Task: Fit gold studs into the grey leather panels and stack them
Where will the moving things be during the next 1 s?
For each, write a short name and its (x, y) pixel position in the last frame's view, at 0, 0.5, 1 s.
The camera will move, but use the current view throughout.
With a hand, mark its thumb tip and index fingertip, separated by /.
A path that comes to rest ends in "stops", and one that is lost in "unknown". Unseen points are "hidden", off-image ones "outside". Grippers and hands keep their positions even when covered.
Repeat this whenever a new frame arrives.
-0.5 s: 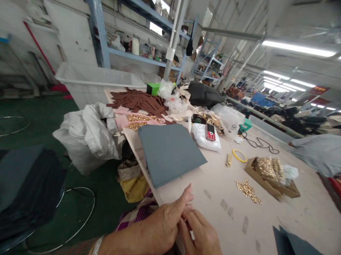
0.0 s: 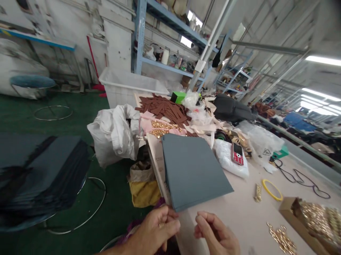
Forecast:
grey leather panel: (194, 169) (195, 209) (202, 218)
left hand: (182, 221)/(181, 223) outside (193, 227)/(191, 233)

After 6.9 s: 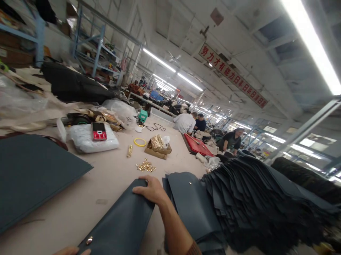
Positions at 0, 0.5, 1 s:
grey leather panel: (124, 223) (196, 200) (179, 200)
right hand: (133, 191)/(139, 176) (219, 196)/(220, 191) (137, 237)/(135, 228)

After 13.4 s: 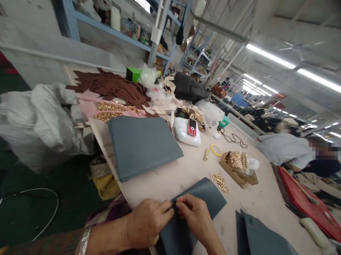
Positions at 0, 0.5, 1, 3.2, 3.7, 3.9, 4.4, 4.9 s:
grey leather panel: (191, 214) (193, 208) (191, 207) outside stops
small gold stud: hidden hidden hidden (177, 221) (168, 210) (166, 209) hidden hidden
left hand: (157, 229)/(173, 217) (152, 230)/(168, 223) (152, 230)/(171, 222) (187, 235)/(190, 205) (169, 211)/(176, 193) (163, 215)/(175, 193) (162, 217)/(175, 193) (141, 200)/(145, 189)
right hand: (178, 203)/(176, 207) (176, 208)/(172, 211) (176, 205)/(173, 207) (192, 245)/(190, 233) (170, 217)/(169, 208) (169, 216)/(167, 208) (168, 207)/(164, 201) (153, 168)/(150, 167)

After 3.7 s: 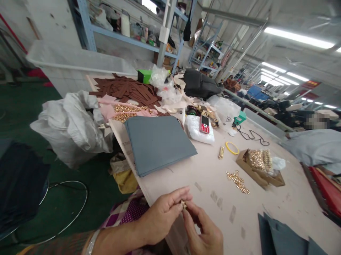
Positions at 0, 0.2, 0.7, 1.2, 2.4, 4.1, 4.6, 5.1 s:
grey leather panel: (159, 142) (159, 142) (159, 142) (159, 142) (163, 180) hidden hidden (206, 204)
left hand: (185, 206)/(190, 189) (179, 209)/(190, 189) (179, 211)/(190, 189) (158, 194)/(161, 184) (154, 202)/(163, 201) unknown
right hand: (186, 212)/(184, 204) (185, 211)/(183, 204) (184, 202)/(179, 196) (167, 164)/(164, 163) (164, 185)/(165, 189) (241, 186)/(235, 185) (234, 180)/(236, 186) (245, 182)/(239, 185)

